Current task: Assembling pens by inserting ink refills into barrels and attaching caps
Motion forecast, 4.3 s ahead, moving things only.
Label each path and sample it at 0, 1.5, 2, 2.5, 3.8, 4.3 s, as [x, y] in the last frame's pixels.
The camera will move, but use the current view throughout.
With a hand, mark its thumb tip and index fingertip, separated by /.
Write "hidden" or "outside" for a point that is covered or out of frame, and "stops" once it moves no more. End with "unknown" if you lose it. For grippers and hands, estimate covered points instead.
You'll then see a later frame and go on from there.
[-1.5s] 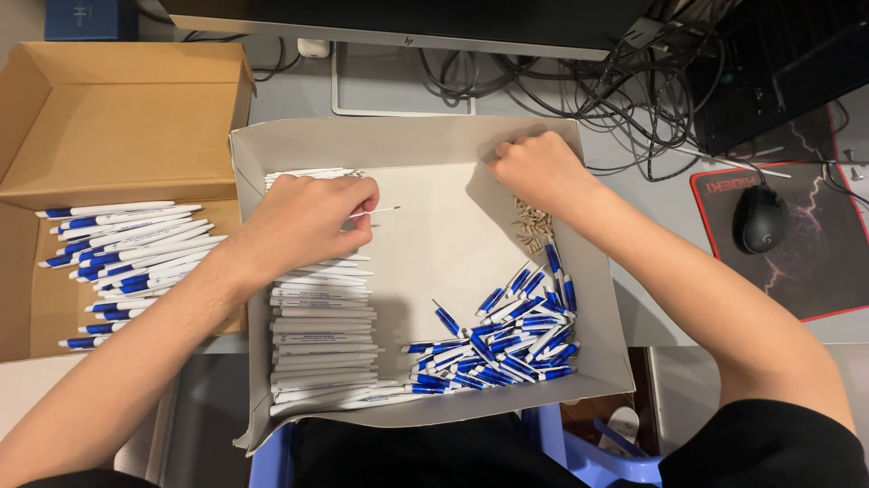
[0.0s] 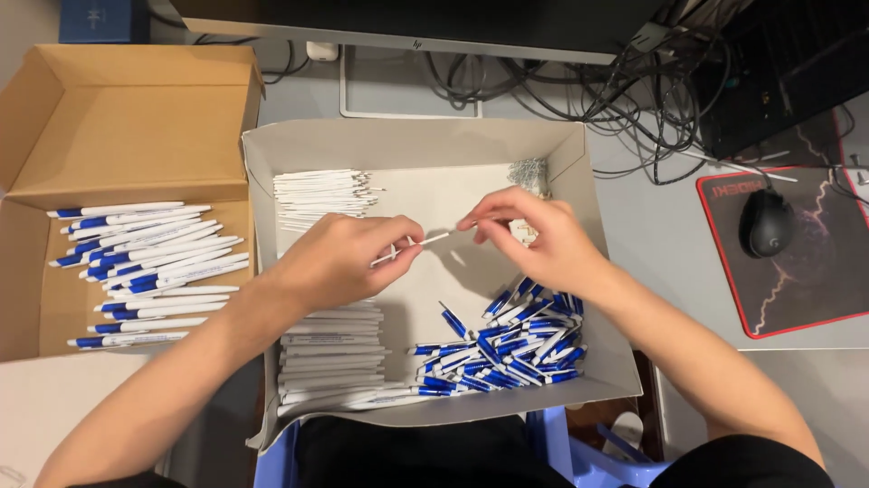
thin white ink refill: [414, 245] [432, 253] [439, 259] [431, 244] [487, 231] [484, 235]
tiny metal spring: [458, 228] [458, 252] [453, 247] [447, 241] [460, 226] [459, 234]
left hand: [407, 253]/[416, 245] [413, 258]/[429, 259] [419, 265]/[439, 268] [417, 248]/[428, 250] [329, 254]/[331, 251] [336, 252]/[330, 255]
right hand: [477, 229]/[467, 223] [463, 252]/[453, 256] [454, 257]/[444, 263] [462, 241]/[445, 237] [476, 230]/[456, 224] [474, 235]/[456, 236]

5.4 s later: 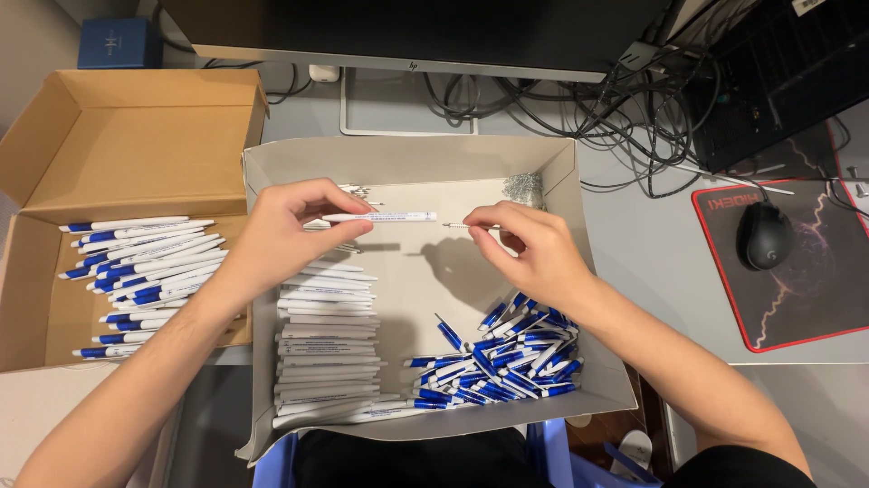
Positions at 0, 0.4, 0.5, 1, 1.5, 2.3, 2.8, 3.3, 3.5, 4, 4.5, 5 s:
white pen barrel: [380, 217] [385, 225] [388, 228] [400, 252] [392, 252] [465, 304] [462, 284] [420, 226] [419, 238] [427, 248] stops
blue pen cap with white clip: [448, 333] [448, 333] [448, 333] [448, 333] [448, 333] [448, 333] [455, 314] [435, 258] [441, 263] [434, 269] stops
small beige clicker insert: hidden hidden hidden hidden hidden hidden hidden [484, 234] [472, 252] [456, 264] [450, 270] hidden
left hand: [367, 230]/[365, 213] [370, 237]/[371, 221] [374, 240]/[375, 225] [390, 259]/[410, 246] [386, 276]/[398, 266] [441, 318]/[449, 312] [442, 307]/[450, 299] [432, 273]/[415, 258] [434, 272]/[411, 264] [434, 271]/[426, 269] [439, 275]/[422, 271] [439, 278]/[426, 271]
right hand: [477, 226]/[462, 227] [475, 226]/[461, 227] [473, 227]/[459, 228] [473, 242]/[454, 239] [503, 211]/[492, 211] [519, 243]/[528, 245] [533, 252]/[532, 242] [491, 236]/[484, 237] [476, 247]/[466, 248] [466, 263]/[461, 268] [458, 267]/[454, 273] [461, 266]/[453, 274]

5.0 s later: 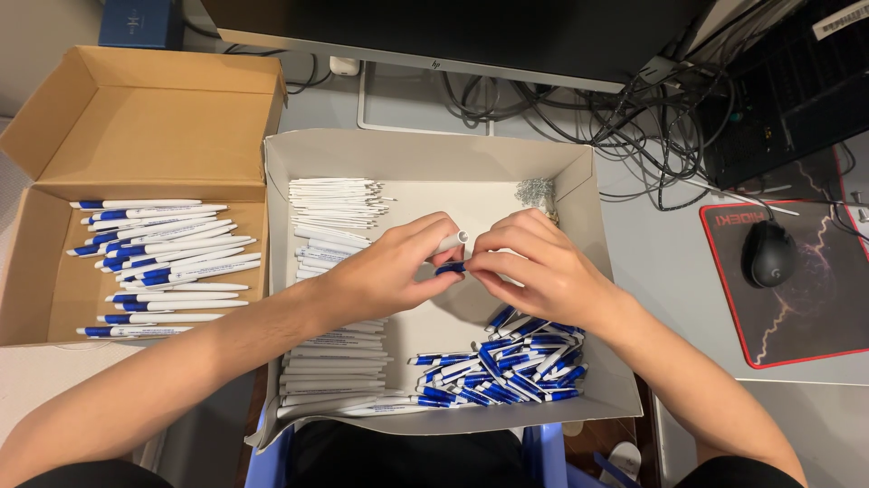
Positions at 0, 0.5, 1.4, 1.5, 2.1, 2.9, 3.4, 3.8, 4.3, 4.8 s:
white pen barrel: [447, 244] [449, 246] [444, 241] [444, 238] [420, 245] [430, 281] [432, 291] [432, 293] [436, 291] [434, 285]
blue pen cap with white clip: [451, 268] [450, 272] [463, 268] [462, 265] [508, 248] [483, 279] [480, 287] stops
left hand: [454, 274]/[443, 266] [453, 278]/[440, 270] [455, 278]/[432, 267] [455, 275]/[431, 265] [425, 254]/[429, 252] [427, 288]/[447, 275] [433, 298]/[447, 290] [434, 299]/[439, 298] [435, 298]/[451, 287] [443, 294]/[443, 285]
right hand: [479, 263]/[470, 270] [471, 272]/[461, 269] [459, 283]/[462, 256] [459, 281]/[460, 251] [501, 258]/[490, 234] [484, 289]/[476, 271] [480, 295]/[468, 281] [478, 292]/[466, 281] [473, 297]/[469, 290] [474, 300]/[457, 282]

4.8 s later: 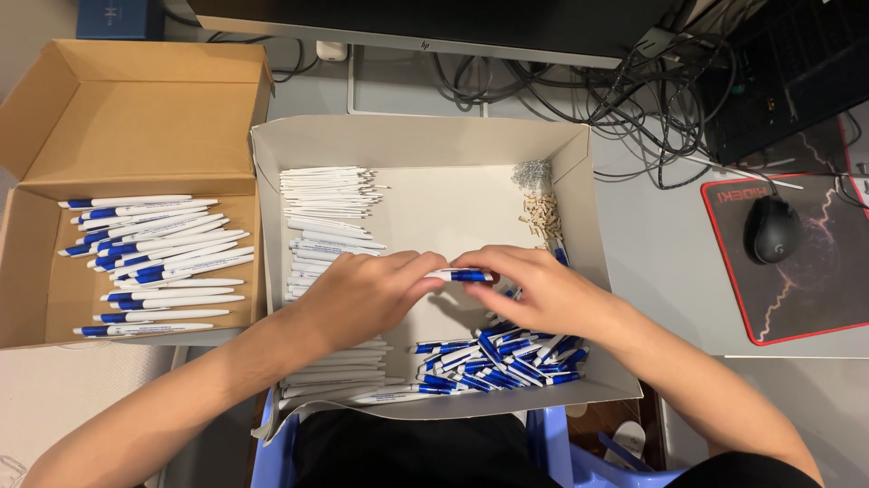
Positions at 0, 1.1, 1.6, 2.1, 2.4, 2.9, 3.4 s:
white pen barrel: [429, 274] [432, 277] [428, 279] [431, 285] [431, 283] [432, 283] [441, 288]
right hand: [470, 288]/[452, 271] [470, 294]/[455, 265] [472, 281]/[466, 281] [473, 275]/[491, 298] [470, 288]/[469, 284] [471, 285]/[468, 280] [473, 275]/[487, 297]

